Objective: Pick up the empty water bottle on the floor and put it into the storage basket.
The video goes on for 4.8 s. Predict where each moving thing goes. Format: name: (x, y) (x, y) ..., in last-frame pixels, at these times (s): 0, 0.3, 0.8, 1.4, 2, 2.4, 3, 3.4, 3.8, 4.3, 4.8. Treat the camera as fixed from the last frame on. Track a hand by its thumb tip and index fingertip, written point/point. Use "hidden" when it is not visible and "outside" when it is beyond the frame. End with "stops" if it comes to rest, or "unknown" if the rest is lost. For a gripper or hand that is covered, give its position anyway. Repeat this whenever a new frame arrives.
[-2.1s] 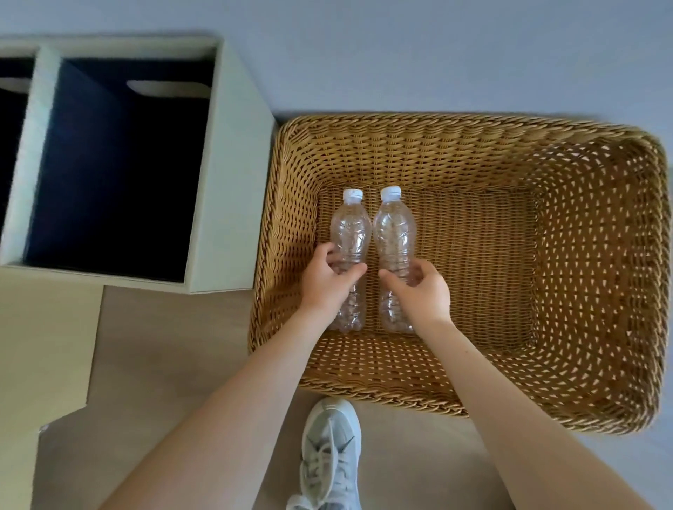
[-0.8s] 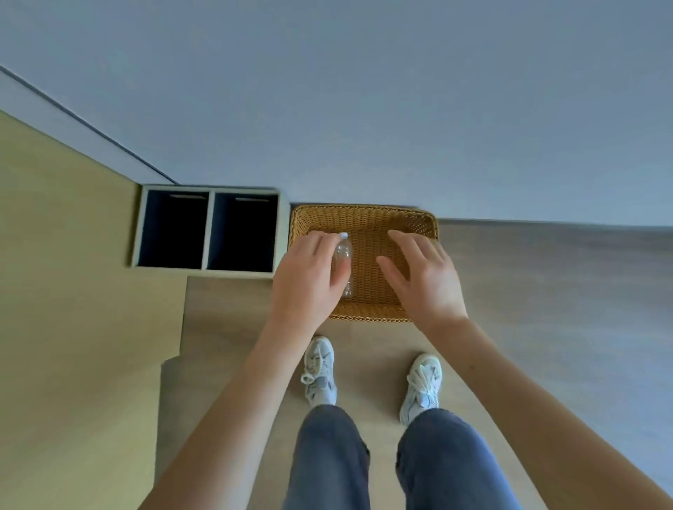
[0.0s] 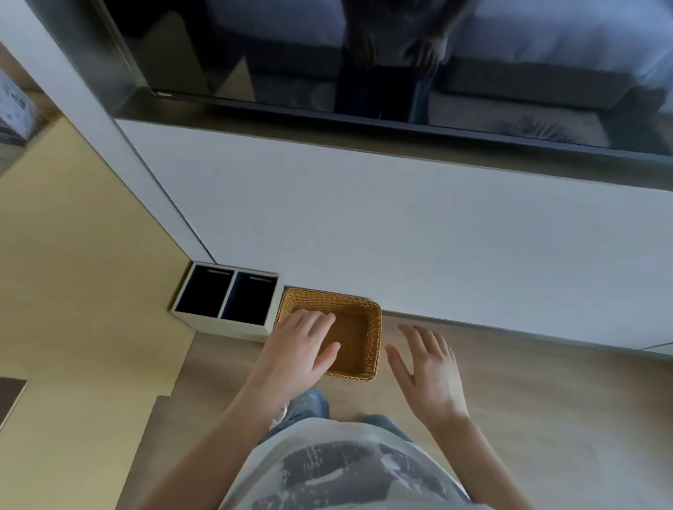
left hand: (334, 342)/(327, 321) (322, 367)/(312, 346) outside unknown
right hand: (392, 351)/(400, 333) (380, 355)/(382, 337) (169, 498)/(176, 465) outside unknown

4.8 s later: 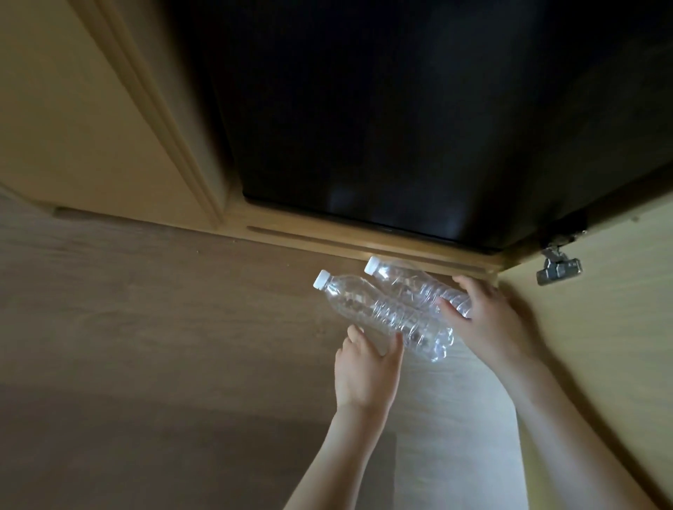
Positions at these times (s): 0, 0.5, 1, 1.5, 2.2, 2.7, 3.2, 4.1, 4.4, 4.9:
clear empty water bottle with white cap: (385, 314) (365, 313) (335, 403) hidden hidden hidden hidden hidden hidden hidden
clear empty water bottle with white cap: (426, 293) (412, 309) (410, 383) hidden hidden hidden hidden hidden hidden hidden
left hand: (397, 330)/(365, 335) (393, 319)/(372, 330) (374, 421)/(338, 432) unknown
right hand: (439, 304)/(454, 284) (411, 320)/(424, 302) (397, 404)/(428, 376) unknown

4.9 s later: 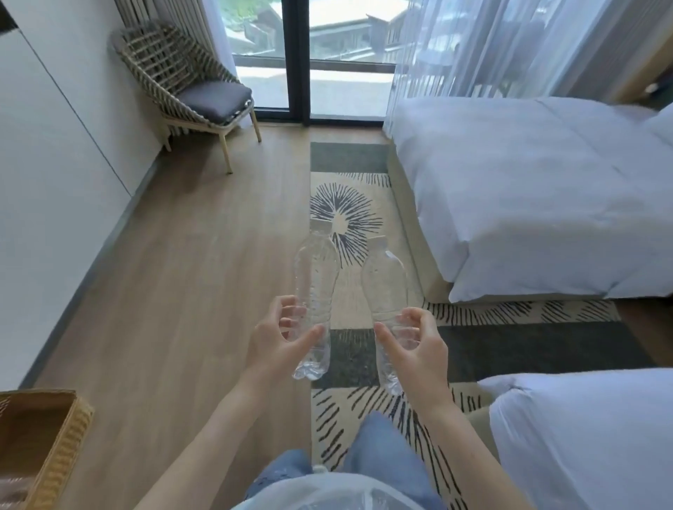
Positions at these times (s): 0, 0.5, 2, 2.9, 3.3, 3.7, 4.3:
clear empty water bottle with white cap: (314, 301) (284, 188) outside outside outside (5, 458) (27, 454)
clear empty water bottle with white cap: (389, 313) (327, 174) outside outside outside (12, 430) (40, 433)
left hand: (323, 327)/(303, 303) (300, 196)/(279, 195) outside outside outside (17, 449)/(10, 465) (35, 444)/(28, 465)
right hand: (376, 327)/(395, 313) (322, 181)/(332, 176) outside outside outside (7, 435)/(20, 424) (36, 441)/(51, 425)

